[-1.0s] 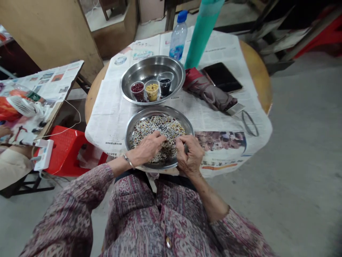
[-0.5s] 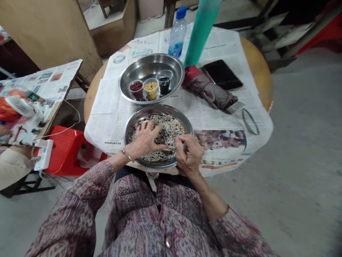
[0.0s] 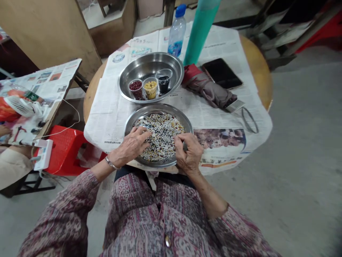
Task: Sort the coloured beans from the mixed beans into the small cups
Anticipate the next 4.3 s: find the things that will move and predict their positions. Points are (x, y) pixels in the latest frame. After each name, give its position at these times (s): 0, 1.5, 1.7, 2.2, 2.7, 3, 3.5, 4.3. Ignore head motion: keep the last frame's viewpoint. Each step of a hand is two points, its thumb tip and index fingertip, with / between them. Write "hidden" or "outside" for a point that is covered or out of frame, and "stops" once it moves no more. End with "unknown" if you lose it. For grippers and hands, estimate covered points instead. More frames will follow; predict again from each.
left hand: (148, 142)/(152, 136) (159, 154)/(160, 133) (163, 144)/(168, 141) (142, 141)/(143, 142) (140, 144)/(142, 146) (136, 143)/(139, 144) (141, 145)/(143, 146) (140, 144)/(141, 148)
right hand: (177, 138)/(173, 141) (178, 139)/(174, 142) (177, 139)/(174, 142) (168, 141)/(168, 142) (146, 147)/(145, 139) (143, 152)/(137, 149) (153, 152)/(151, 145) (149, 152)/(145, 150)

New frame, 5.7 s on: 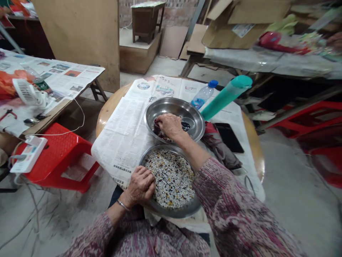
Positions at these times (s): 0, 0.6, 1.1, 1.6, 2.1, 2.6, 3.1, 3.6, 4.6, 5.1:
red bean: (156, 122) (163, 122) hidden hidden hidden hidden hidden hidden hidden hidden
left hand: (156, 181)/(153, 185) (154, 180)/(154, 184) (155, 179)/(157, 180) (153, 179)/(154, 176) (155, 179)/(156, 177) (156, 179)/(156, 178) (156, 179)/(157, 179) (156, 179)/(157, 179) (157, 179)/(157, 180) (154, 178)/(156, 175)
right hand: (159, 121)/(156, 122) (164, 124)/(161, 124) (164, 188)/(162, 191) (151, 177)/(145, 169) (175, 172)/(175, 163) (173, 205)/(171, 211) (158, 171)/(158, 160) (182, 172)/(179, 166) (165, 165)/(166, 154) (161, 186)/(157, 186)

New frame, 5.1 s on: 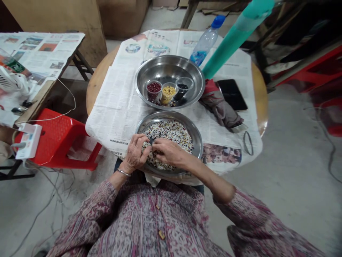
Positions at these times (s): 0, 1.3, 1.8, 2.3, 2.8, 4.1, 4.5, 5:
yellow bean: hidden hidden hidden hidden hidden (170, 119) (167, 88) (166, 88)
left hand: (149, 146)/(150, 143) (157, 149)/(157, 136) (158, 144)/(163, 147) (162, 133)/(166, 135) (160, 142)/(163, 143) (155, 144)/(152, 147) (156, 146)/(153, 148) (153, 151)/(151, 152)
right hand: (157, 153)/(153, 154) (169, 143)/(161, 142) (171, 146)/(166, 145) (176, 141)/(170, 139) (173, 143)/(167, 142) (172, 120)/(168, 120) (169, 89)/(166, 89) (168, 91)/(164, 91)

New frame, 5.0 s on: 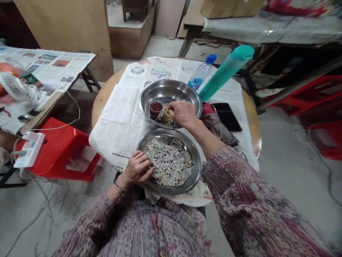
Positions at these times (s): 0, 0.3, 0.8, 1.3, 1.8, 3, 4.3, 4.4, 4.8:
left hand: (155, 168)/(153, 168) (154, 167)/(153, 168) (153, 166)/(152, 168) (154, 166)/(153, 167) (153, 165)/(153, 167) (152, 165)/(153, 160) (153, 165)/(154, 161) stops
right hand: (170, 110)/(167, 110) (169, 111)/(166, 111) (169, 110)/(169, 111) (165, 152)/(165, 154) (168, 147)/(165, 145) (157, 165)/(153, 165) (162, 153)/(161, 145) (162, 157)/(156, 155) (167, 172)/(164, 174)

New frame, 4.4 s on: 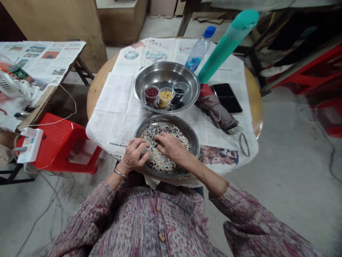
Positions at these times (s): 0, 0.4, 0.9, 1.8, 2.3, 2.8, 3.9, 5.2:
left hand: (149, 151)/(150, 148) (150, 151)/(151, 149) (149, 151)/(150, 148) (149, 151)/(151, 145) (149, 151)/(151, 145) (149, 151)/(151, 146) (155, 154)/(157, 145) (160, 165)/(163, 167)
right hand: (159, 144)/(154, 142) (165, 158)/(162, 160) (160, 146)/(154, 145) (161, 157)/(156, 154) (165, 148)/(160, 150) (168, 146)/(163, 145) (167, 155)/(163, 149) (184, 149)/(176, 145)

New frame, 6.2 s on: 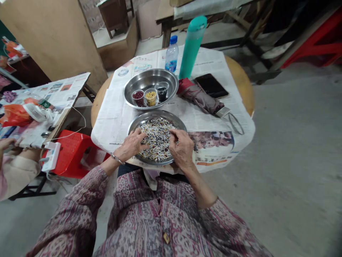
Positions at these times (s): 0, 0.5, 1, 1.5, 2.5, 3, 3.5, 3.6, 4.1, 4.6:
black bean: hidden hidden hidden hidden hidden hidden (158, 120) (161, 102) (163, 93) (163, 91)
left hand: (147, 145)/(147, 138) (167, 137)/(172, 134) (155, 140)/(152, 130) (163, 132)/(166, 127) (142, 139)/(148, 140) (144, 140)/(148, 138) (145, 142)/(149, 143) (147, 142)/(149, 144) (151, 143)/(150, 146) (151, 143)/(150, 146)
right hand: (173, 134)/(168, 131) (176, 133)/(171, 129) (175, 133)/(170, 129) (176, 133)/(171, 129) (153, 157)/(152, 156) (159, 142)/(158, 140) (159, 120)/(157, 121) (161, 103)/(159, 104) (163, 91)/(165, 91) (162, 89)/(166, 90)

